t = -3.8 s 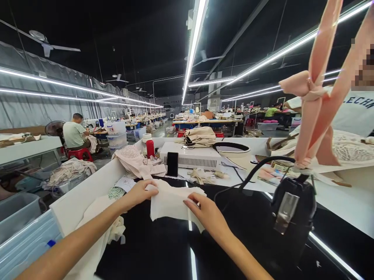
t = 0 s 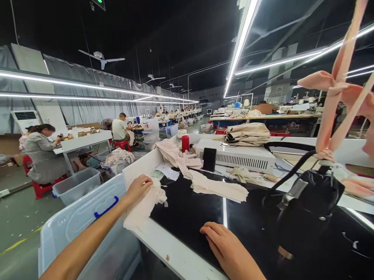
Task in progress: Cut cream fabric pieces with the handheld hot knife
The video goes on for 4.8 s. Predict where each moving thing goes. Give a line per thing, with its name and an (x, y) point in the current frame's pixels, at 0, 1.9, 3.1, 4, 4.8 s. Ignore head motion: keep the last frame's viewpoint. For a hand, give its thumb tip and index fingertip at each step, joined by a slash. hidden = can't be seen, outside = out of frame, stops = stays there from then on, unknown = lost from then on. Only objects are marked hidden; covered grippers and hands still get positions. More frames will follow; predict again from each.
black handheld hot knife: (307, 207) (307, 207) (288, 194) (273, 190) (274, 190)
cream fabric piece with pointed end: (144, 205) (210, 251) outside outside outside
left hand: (155, 182)/(153, 182) (219, 224)/(218, 230) outside outside outside/(252, 277)
right hand: (209, 235)/(199, 235) (230, 267)/outside (269, 197)/(280, 188) (256, 196)/(263, 188) (254, 196)/(262, 189)

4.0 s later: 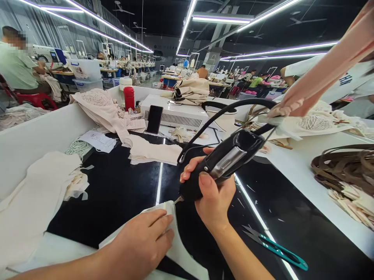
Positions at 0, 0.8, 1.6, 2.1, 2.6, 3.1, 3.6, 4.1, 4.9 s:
black handheld hot knife: (223, 162) (221, 161) (223, 160) (222, 160) (220, 160) (222, 160) (220, 160) (217, 160) (215, 162)
left hand: (167, 235)/(170, 234) (171, 229)/(174, 223) (171, 227)/(175, 217) (173, 227)/(174, 215) (175, 229)/(173, 215) (176, 231)/(174, 215) (175, 229)/(173, 216) stops
right hand: (198, 168)/(205, 153) (194, 167)/(203, 154) (196, 166)/(203, 153) (195, 165)/(203, 153) (195, 165)/(203, 153) (198, 164)/(204, 152) (195, 165)/(202, 154) (193, 164)/(200, 155) (188, 167)/(196, 156)

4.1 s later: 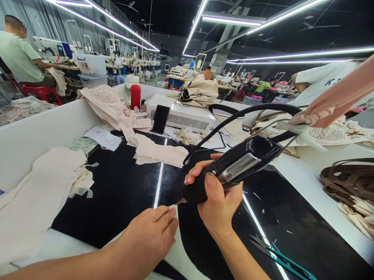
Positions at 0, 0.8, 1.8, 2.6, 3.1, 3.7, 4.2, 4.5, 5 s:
black handheld hot knife: (231, 167) (230, 170) (310, 222) (305, 221) (323, 238) (330, 242) (326, 247) (320, 244) (307, 234)
cream fabric piece with pointed end: (164, 243) (164, 243) (143, 211) (142, 209) (142, 209) (144, 208) (147, 207) (148, 207) (149, 214)
left hand: (179, 233)/(177, 221) (179, 232)/(177, 219) (189, 265)/(188, 248) (184, 262)/(186, 242) (184, 259)/(186, 241) (180, 255)/(180, 244) (177, 251)/(176, 244) (176, 254)/(171, 246) (179, 267)/(172, 259)
right hand: (205, 170)/(212, 160) (200, 172)/(208, 160) (258, 222)/(256, 195) (254, 222)/(254, 195) (267, 238)/(263, 204) (267, 240)/(264, 207) (278, 246)/(269, 206) (279, 240)/(271, 205) (253, 226)/(257, 199)

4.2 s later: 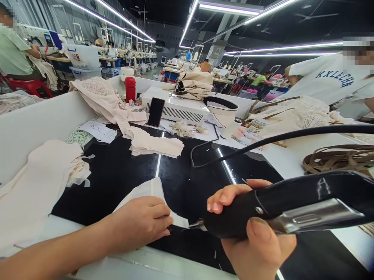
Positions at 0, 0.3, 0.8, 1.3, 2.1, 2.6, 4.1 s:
black handheld hot knife: (289, 208) (285, 207) (274, 199) (270, 198) (285, 207) (280, 206) (295, 215)
left hand: (171, 230)/(170, 225) (170, 233)/(166, 227) (173, 244)/(167, 237) (172, 242)/(165, 236) (170, 234)/(164, 232) (173, 238)/(169, 231) (169, 240)/(176, 222)
right hand: (251, 211)/(249, 182) (252, 207)/(251, 182) (232, 197)/(238, 176) (225, 194)/(235, 177) (242, 206)/(243, 183) (232, 205)/(235, 181) (248, 214)/(248, 188)

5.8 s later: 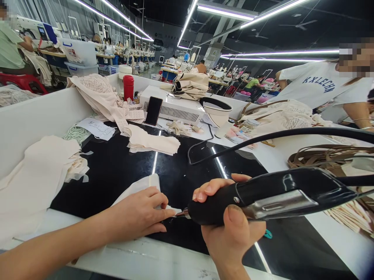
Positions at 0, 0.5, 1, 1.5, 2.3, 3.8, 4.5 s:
black handheld hot knife: (266, 198) (264, 197) (277, 199) (264, 195) (249, 171) (220, 166) (218, 166)
cream fabric piece with pointed end: (140, 188) (139, 188) (139, 188) (140, 188) (152, 221) (142, 216) (142, 218)
left hand: (165, 231)/(177, 214) (165, 231)/(175, 213) (167, 230)/(174, 212) (164, 230)/(173, 213) (150, 211)/(152, 218) (159, 212)/(169, 200) (159, 212)/(170, 199)
right hand: (228, 198)/(233, 177) (226, 196)/(233, 178) (235, 197)/(238, 176) (223, 192)/(232, 177) (218, 167)/(227, 166) (195, 171)/(204, 169) (197, 168)/(204, 169)

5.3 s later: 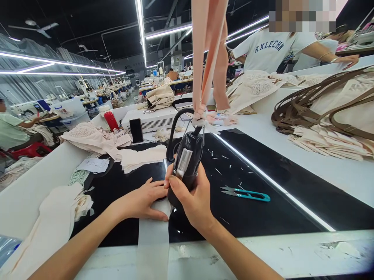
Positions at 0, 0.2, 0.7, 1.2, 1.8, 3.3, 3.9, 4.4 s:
black handheld hot knife: (186, 166) (187, 168) (186, 168) (185, 168) (182, 167) (204, 160) (219, 167) (182, 149)
cream fabric piece with pointed end: (154, 235) (154, 236) (155, 236) (153, 237) (153, 236) (158, 228) (161, 230) (162, 228)
left hand: (165, 222)/(174, 203) (165, 222)/(174, 202) (166, 222)/(176, 201) (164, 221)/(172, 209) (163, 221)/(172, 209) (160, 197)/(168, 196) (159, 204)/(165, 204) (160, 206)/(166, 206)
right hand: (167, 173)/(175, 169) (167, 176)/(175, 171) (166, 176)/(173, 171) (165, 177)/(173, 174) (163, 176)/(171, 173) (181, 172)/(189, 157) (193, 179)/(197, 163) (164, 157)/(173, 145)

